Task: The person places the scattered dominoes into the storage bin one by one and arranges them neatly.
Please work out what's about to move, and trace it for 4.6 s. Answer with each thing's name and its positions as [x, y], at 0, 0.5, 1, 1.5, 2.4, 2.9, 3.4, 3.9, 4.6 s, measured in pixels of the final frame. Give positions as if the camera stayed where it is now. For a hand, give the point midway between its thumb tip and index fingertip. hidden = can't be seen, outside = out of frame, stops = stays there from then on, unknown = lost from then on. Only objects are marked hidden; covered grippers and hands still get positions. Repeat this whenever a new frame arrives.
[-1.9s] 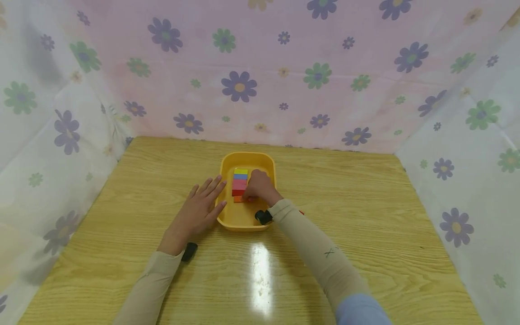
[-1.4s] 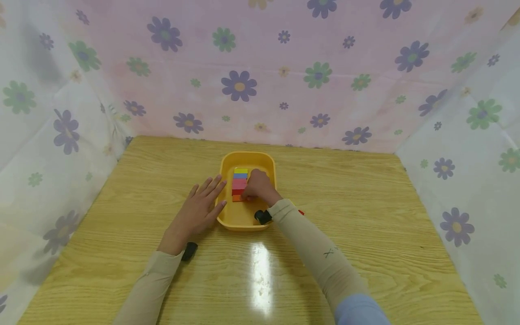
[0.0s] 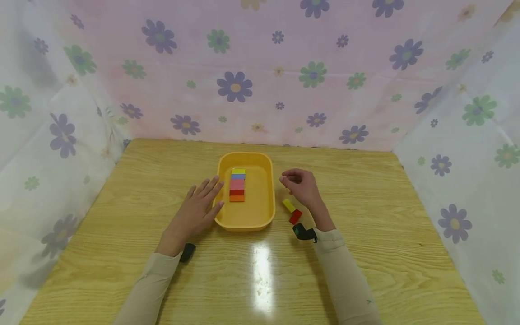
yellow domino: [288, 205] [288, 204] [288, 204] [286, 206] [288, 205] [288, 206] [284, 203] [274, 198] [246, 177]
right hand: [275, 178] [283, 202] [282, 207] [280, 208] [280, 208] [280, 208] [281, 203] [273, 197] [243, 176]

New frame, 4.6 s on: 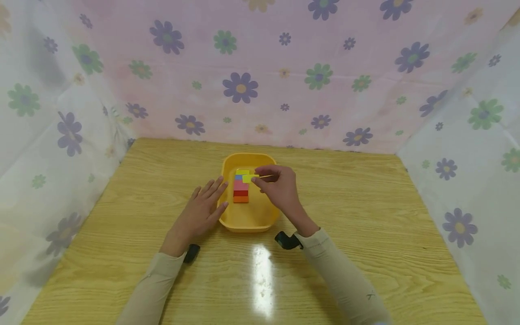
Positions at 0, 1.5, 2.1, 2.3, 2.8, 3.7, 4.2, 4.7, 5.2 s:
yellow domino: [251, 178] [245, 206] stops
right hand: [248, 177] [245, 203] [243, 202] [242, 201] [244, 196] [282, 181] [293, 207] [293, 218] [295, 221]

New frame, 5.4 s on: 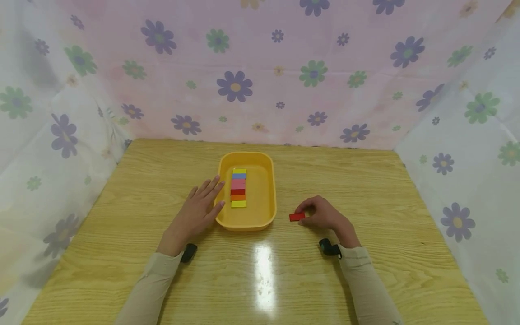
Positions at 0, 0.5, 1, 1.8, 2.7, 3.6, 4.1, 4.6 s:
red domino: [297, 217] [298, 217] [299, 217] [294, 214] [267, 213] [242, 202] [238, 208] [238, 212]
right hand: [292, 219] [293, 219] [294, 219] [288, 215] [265, 212] [241, 200] [236, 200] [239, 204]

